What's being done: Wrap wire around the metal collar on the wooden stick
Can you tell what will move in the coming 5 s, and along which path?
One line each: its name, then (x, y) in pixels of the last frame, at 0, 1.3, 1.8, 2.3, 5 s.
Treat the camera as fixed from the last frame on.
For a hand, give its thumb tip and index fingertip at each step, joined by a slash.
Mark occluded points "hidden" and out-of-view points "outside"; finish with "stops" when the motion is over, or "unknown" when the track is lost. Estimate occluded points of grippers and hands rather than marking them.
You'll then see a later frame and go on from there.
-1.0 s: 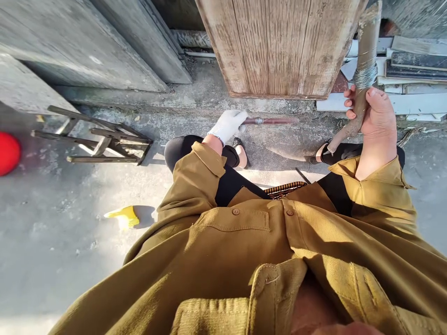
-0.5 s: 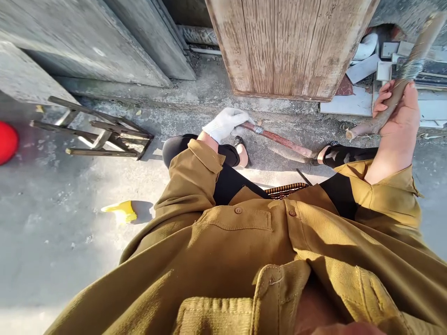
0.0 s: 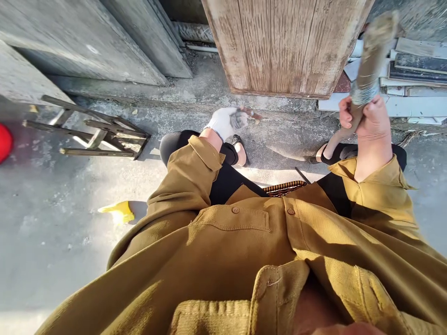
thick bent wooden stick with wire coil: (364, 91) (290, 147) (299, 109) (300, 104) (301, 96)
thin reddish stick with metal collar: hidden (260, 150) (284, 143) (264, 140) hidden
right hand: (363, 106)/(347, 105) (302, 150)/(302, 148) (295, 112)/(305, 114) (295, 100)/(302, 110) (302, 103)/(301, 106)

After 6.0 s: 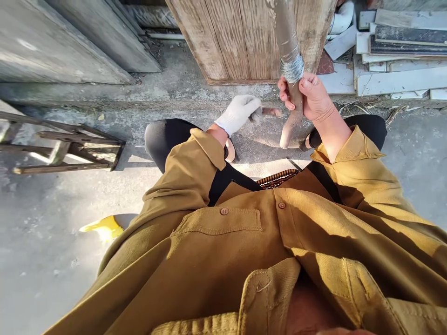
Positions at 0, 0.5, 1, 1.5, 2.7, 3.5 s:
thick bent wooden stick with wire coil: (293, 69) (269, 89) (275, 72) (298, 48) (322, 54) (323, 41)
thin reddish stick with metal collar: (267, 111) (275, 130) (275, 134) (274, 137) (287, 121) hidden
left hand: (262, 93)/(262, 110) (255, 85)/(267, 103) unknown
right hand: (295, 79)/(282, 83) (267, 93)/(274, 100) (274, 86)/(274, 89) (298, 60)/(293, 65) (321, 61)/(319, 64) (320, 56)/(313, 59)

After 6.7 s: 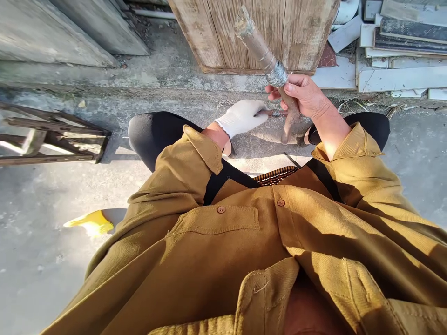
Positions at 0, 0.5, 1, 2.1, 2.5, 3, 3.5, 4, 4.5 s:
thick bent wooden stick with wire coil: (277, 75) (296, 59) (284, 61) (310, 33) outside outside outside outside (314, 44)
thin reddish stick with metal collar: (277, 114) (269, 100) (282, 119) (274, 112) (264, 87) (264, 80) (267, 84) (279, 109) (273, 98)
left hand: (266, 117)/(267, 116) (260, 96)/(260, 101) (260, 110)/(263, 99) (280, 123)/(283, 110) (275, 97)/(277, 75) (258, 71)/(252, 65) (254, 98)/(252, 98) (258, 109)/(261, 112) (248, 106)/(254, 110)
right hand: (284, 90)/(277, 90) (291, 70)/(297, 74) (283, 74)/(286, 79) (309, 51)/(299, 52) (319, 13)/(309, 20) (339, 13)/(328, 25) outside/(323, 3) outside/(302, 7) (304, 39)/(309, 57)

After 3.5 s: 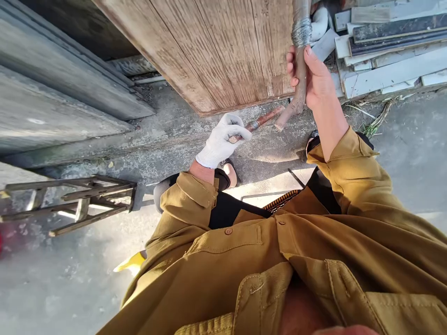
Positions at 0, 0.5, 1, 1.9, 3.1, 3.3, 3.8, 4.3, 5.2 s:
thick bent wooden stick with wire coil: (302, 34) (280, 45) (293, 75) (261, 112) (273, 82) (275, 92) (267, 120) (257, 116) (282, 115)
thin reddish stick with metal collar: (258, 123) (274, 140) (266, 131) (266, 143) (254, 154) (257, 153) (255, 139) (263, 140) (262, 153)
left hand: (249, 138)/(247, 138) (255, 145)/(258, 146) (245, 144)/(251, 146) (248, 139)/(252, 132) (241, 122)/(244, 127) (244, 123)/(247, 129) (244, 121)/(239, 123) (255, 112)/(258, 117) (263, 138)/(265, 141)
right hand: (300, 44)/(292, 51) (278, 55)/(273, 63) (283, 74)/(291, 85) (271, 124)/(274, 115) (266, 108)/(272, 96) (273, 119)/(272, 105) (271, 141)/(267, 130) (258, 138)/(258, 123) (280, 122)/(288, 115)

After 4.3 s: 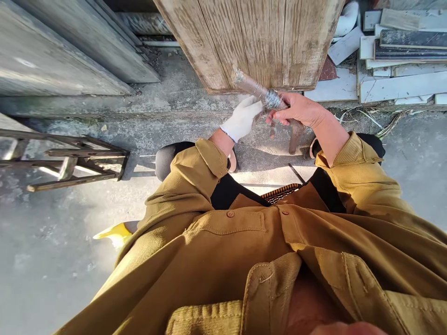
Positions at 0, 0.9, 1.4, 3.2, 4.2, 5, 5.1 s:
thick bent wooden stick with wire coil: (272, 100) (296, 106) (306, 55) (290, 134) (298, 94) (295, 124) (295, 105)
thin reddish stick with metal collar: (272, 128) (270, 140) (261, 147) (258, 138) (267, 137) (261, 131) (275, 121)
left hand: (269, 97)/(270, 104) (274, 125)/(275, 128) (273, 115)/(273, 118) (274, 112)/(269, 118) (277, 117)/(276, 121) (273, 122)/(274, 124) (273, 121)/(275, 120)
right hand: (269, 123)/(272, 108) (292, 113)/(302, 107) (299, 67)/(307, 77) (288, 127)/(290, 128) (296, 109)/(299, 108) (293, 125)/(288, 121) (297, 120)/(286, 108)

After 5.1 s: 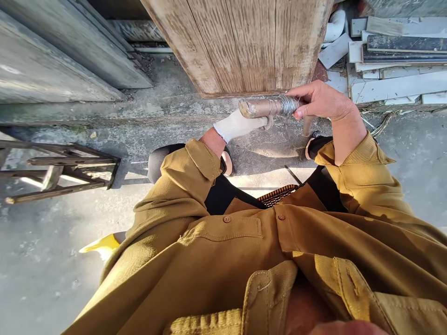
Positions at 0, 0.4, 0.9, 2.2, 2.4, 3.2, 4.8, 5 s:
thick bent wooden stick with wire coil: (288, 106) (281, 97) (301, 68) (277, 100) (275, 97) (315, 46) (348, 26) (345, 27)
thin reddish stick with metal collar: (270, 123) (273, 121) (266, 138) (279, 127) (279, 126) (281, 123) hidden (275, 115)
left hand: (267, 123)/(270, 122) (261, 126)/(268, 120) (261, 120)/(256, 126) (276, 134)/(275, 126) unknown
right hand: (291, 121)/(280, 109) (285, 114)/(282, 108) (302, 87)/(290, 78) (281, 115)/(273, 109) (281, 111)/(268, 105) (310, 56)/(314, 64) (340, 42)/(334, 40) (340, 44)/(328, 38)

